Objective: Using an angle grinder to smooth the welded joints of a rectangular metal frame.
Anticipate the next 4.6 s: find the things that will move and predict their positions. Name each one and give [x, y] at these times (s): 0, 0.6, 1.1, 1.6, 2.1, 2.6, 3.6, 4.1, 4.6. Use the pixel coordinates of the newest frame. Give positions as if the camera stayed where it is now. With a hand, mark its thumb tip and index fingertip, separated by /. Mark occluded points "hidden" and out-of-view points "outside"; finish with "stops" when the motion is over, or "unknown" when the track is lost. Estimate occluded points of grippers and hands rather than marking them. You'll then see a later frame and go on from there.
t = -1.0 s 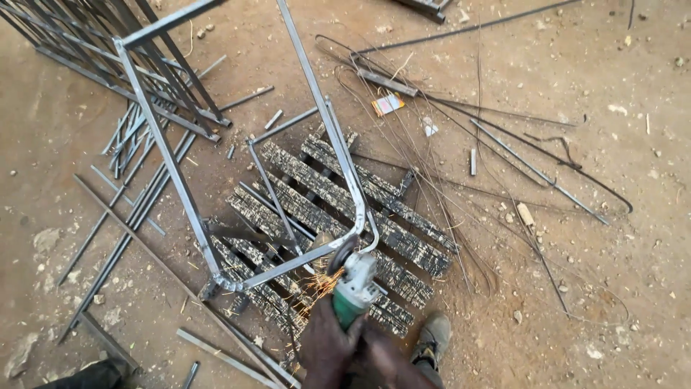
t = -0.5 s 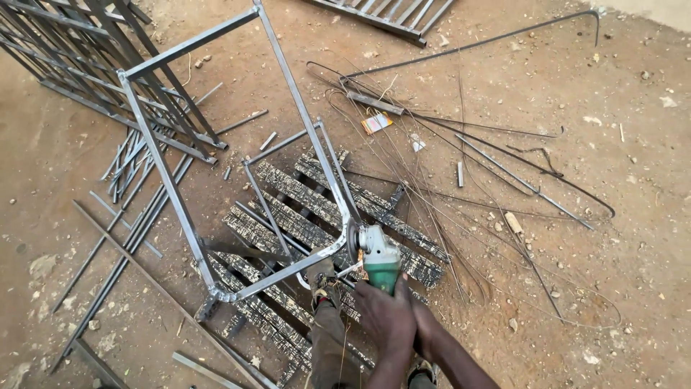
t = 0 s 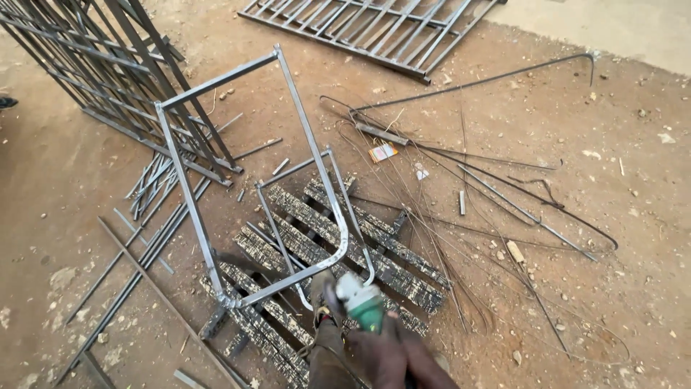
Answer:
green and silver angle grinder: [363, 304] [342, 304] [339, 300] [340, 296] [337, 297] [330, 300] [334, 297] [326, 302] [344, 282]
left hand: [389, 308]/[360, 319] [339, 309]/[359, 312] [340, 307]/[356, 317] [339, 307]/[347, 311] [337, 309]/[348, 315] [332, 312]/[341, 314] [336, 312]/[337, 310] [332, 312]/[340, 317] [344, 296]/[352, 307]

